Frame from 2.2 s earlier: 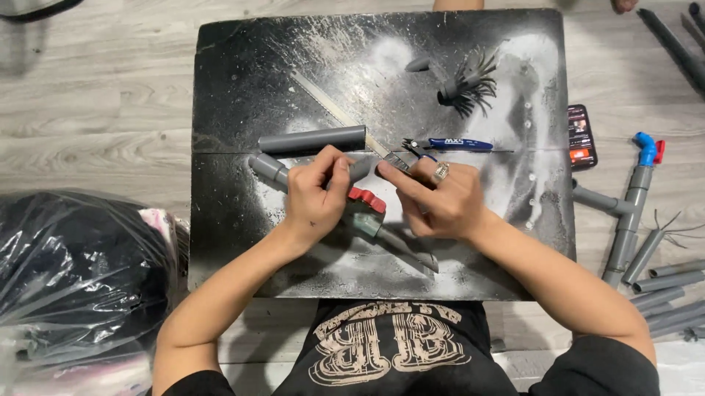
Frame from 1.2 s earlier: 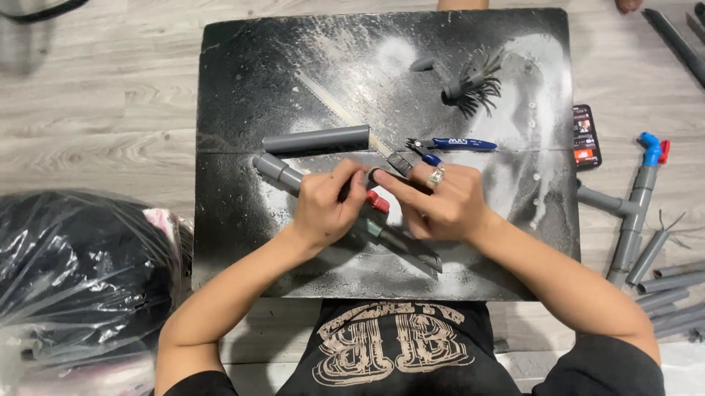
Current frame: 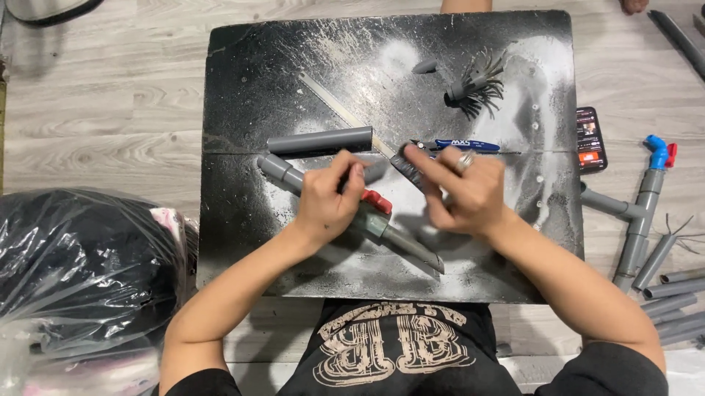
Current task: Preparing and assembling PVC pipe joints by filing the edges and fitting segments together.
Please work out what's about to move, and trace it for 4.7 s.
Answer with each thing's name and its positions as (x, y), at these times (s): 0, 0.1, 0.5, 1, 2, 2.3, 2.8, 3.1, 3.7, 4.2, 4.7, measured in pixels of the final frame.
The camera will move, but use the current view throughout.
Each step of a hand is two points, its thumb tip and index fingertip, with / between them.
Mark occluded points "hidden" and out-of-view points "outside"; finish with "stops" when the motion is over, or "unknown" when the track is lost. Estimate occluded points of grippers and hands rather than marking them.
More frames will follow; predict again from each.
short gray PVC pipe with pointed end: (366, 174) (362, 168) (361, 170) (369, 174) (364, 171) (366, 170) (366, 175) (364, 176) (370, 191) (367, 182) (335, 165)
flat black file: (427, 167) (403, 185) (416, 174) (399, 188) (394, 185) (391, 186) (399, 184) (410, 177) (399, 180) (402, 185) outside
left hand: (360, 165)/(368, 169) (354, 160)/(363, 168) (350, 157)/(362, 174) (360, 163)/(367, 186) (353, 160)/(361, 183) (361, 165)/(364, 186) (364, 168)/(370, 192) (357, 159)/(369, 181) (371, 168)/(378, 192) (360, 163)/(371, 181) (330, 148)/(346, 161)
right hand: (427, 174)/(405, 148) (416, 188)/(386, 170) (426, 178)/(401, 156) (415, 195)/(381, 175) (415, 196)/(373, 174) (411, 193)/(371, 173) (414, 189)/(378, 165) (424, 184)/(391, 157) (412, 186)/(373, 166) (416, 189)/(376, 170) outside

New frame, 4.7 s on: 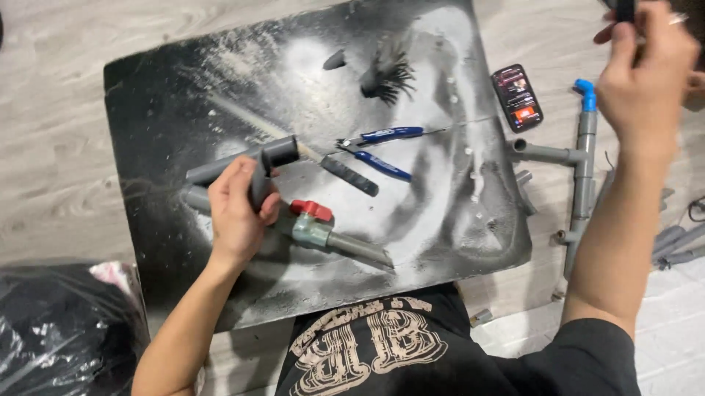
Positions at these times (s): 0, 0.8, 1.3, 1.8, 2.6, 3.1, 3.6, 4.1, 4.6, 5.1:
short gray PVC pipe with pointed end: (260, 181) (268, 176) (275, 180) (293, 179) (286, 192) (291, 196) (281, 186) (277, 180) (288, 190) (288, 187)
flat black file: (625, 11) (541, 105) (578, 66) (362, 125) (323, 174) (326, 169) (350, 137) (340, 166) (326, 171) (322, 167)
left hand: (249, 166)/(270, 174) (260, 163)/(281, 168) (265, 171)/(287, 172) (294, 185)/(301, 173) (299, 183)/(315, 167) (305, 190)/(308, 174) (294, 181)/(289, 161) (289, 171)/(287, 148) (296, 182)/(306, 163) (294, 182)/(306, 161)
right hand: (624, 29)/(617, 14) (543, 113)/(543, 111) (577, 75)/(567, 82) (357, 139)/(335, 101) (331, 184)/(297, 163) (331, 175)/(300, 157) (348, 142)/(318, 114) (342, 175)/(309, 147) (333, 176)/(298, 150) (328, 176)/(295, 146)

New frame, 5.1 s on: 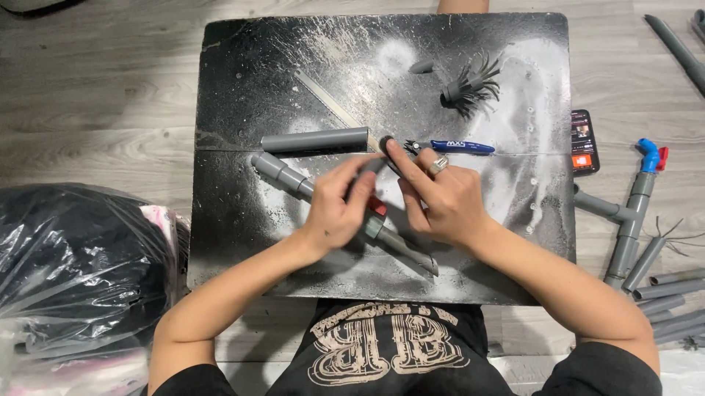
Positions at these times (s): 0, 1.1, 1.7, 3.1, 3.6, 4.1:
short gray PVC pipe with pointed end: (363, 176) (367, 174) (364, 173) (364, 171) (375, 186) (366, 180)
flat black file: (403, 167) (405, 174) (404, 179) (406, 180) (433, 151) (401, 185)
left hand: (373, 174)/(387, 157) (373, 173)/(386, 148) (371, 172)/(383, 148) (366, 170)/(381, 144) (381, 188)/(392, 161) (370, 181)/(388, 160)
right hand: (405, 176)/(385, 140) (410, 189)/(384, 143) (407, 192)/(378, 145) (411, 200)/(390, 148) (429, 169)/(415, 100) (407, 200)/(377, 155)

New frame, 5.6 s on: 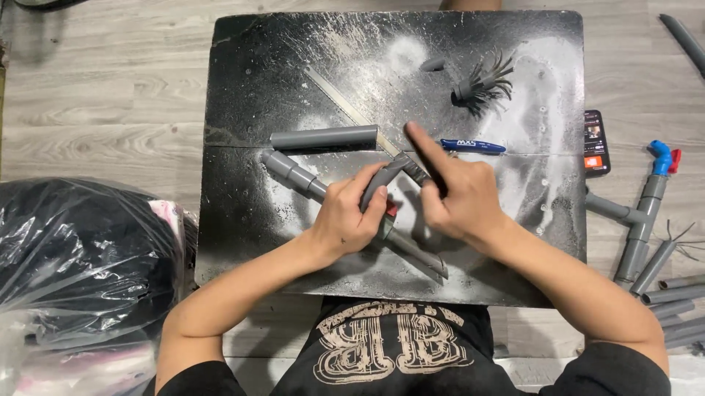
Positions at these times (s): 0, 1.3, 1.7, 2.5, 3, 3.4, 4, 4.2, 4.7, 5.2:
flat black file: (427, 161) (404, 191) (412, 182) (413, 184) (447, 151) (427, 160) (438, 153) (411, 182) (421, 174) (426, 177)
right hand: (429, 183)/(408, 124) (409, 211)/(382, 162) (417, 199)/(394, 147) (415, 206)/(394, 152) (446, 170)/(432, 107) (426, 185)/(409, 125) (437, 177)/(420, 112) (417, 199)/(389, 152) (423, 187)/(398, 137) (429, 194)/(405, 140)

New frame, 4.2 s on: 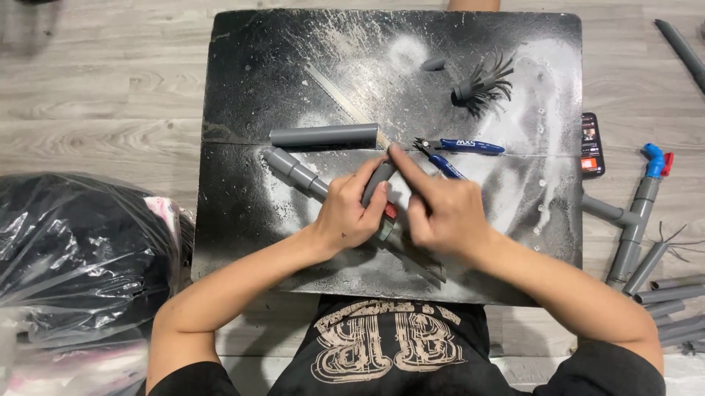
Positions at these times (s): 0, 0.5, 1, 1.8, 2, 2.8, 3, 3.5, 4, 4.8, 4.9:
short gray PVC pipe with pointed end: (378, 181) (379, 180) (381, 174) (384, 183) (379, 177) (378, 171) (379, 177) (387, 176) (386, 173) (398, 187) (390, 181)
flat black file: (411, 180) (421, 173) (426, 175) (415, 182) (413, 184) (424, 167) (415, 183) (428, 164) (443, 148) (444, 150) (457, 138)
gray pipe assembly with red-handled valve: (379, 225) (379, 225) (379, 225) (379, 225) (379, 225) (379, 225) (379, 225) (379, 225) (379, 225) (399, 238) (399, 237)
left hand: (387, 182)/(393, 160) (390, 186)/(397, 162) (380, 178)/(394, 156) (390, 184)/(396, 160) (387, 177)/(396, 152) (382, 176)/(392, 149) (386, 180)/(393, 151) (390, 183)/(401, 158) (386, 178)/(398, 158) (392, 188)/(411, 172) (394, 186)/(405, 160)
right hand: (417, 198)/(390, 150) (423, 186)/(399, 135) (429, 192)/(406, 138) (418, 199)/(397, 144) (417, 205)/(398, 149) (419, 182)/(402, 125) (413, 199)/(394, 149) (422, 179)/(407, 122) (440, 168)/(427, 106) (437, 167)/(422, 110) (452, 160)/(440, 97)

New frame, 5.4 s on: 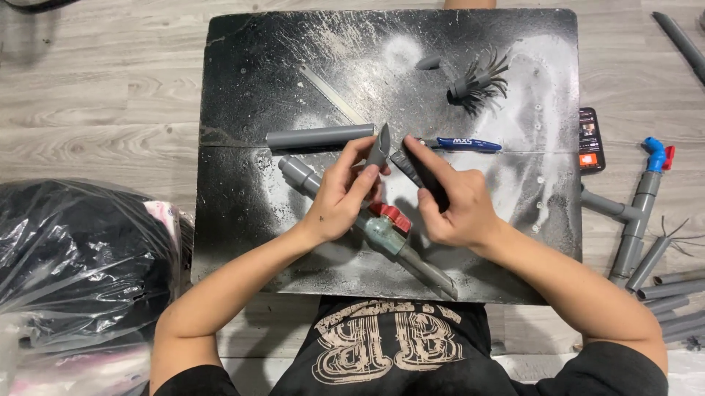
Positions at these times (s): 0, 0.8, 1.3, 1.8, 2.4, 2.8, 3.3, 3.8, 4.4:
short gray PVC pipe with pointed end: (376, 160) (382, 162) (382, 165) (382, 164) (369, 155) (384, 176) (354, 143) (360, 150) (347, 175)
flat black file: (426, 176) (417, 190) (415, 190) (414, 191) (413, 190) (414, 186) (438, 167) (437, 154) (395, 194)
left hand: (369, 166)/(384, 140) (382, 171)/(386, 144) (382, 170)/(389, 150) (378, 171)/(386, 148) (361, 160)/(374, 135) (385, 182)/(393, 152) (363, 151)/(365, 122) (364, 154)/(353, 120) (354, 141)/(364, 121)
right hand: (420, 193)/(401, 139) (411, 197)/(391, 155) (409, 193)/(391, 150) (410, 196)/(391, 154) (410, 195)/(391, 154) (409, 189)/(391, 151) (426, 174)/(417, 127) (426, 161)/(418, 133) (402, 199)/(373, 188)

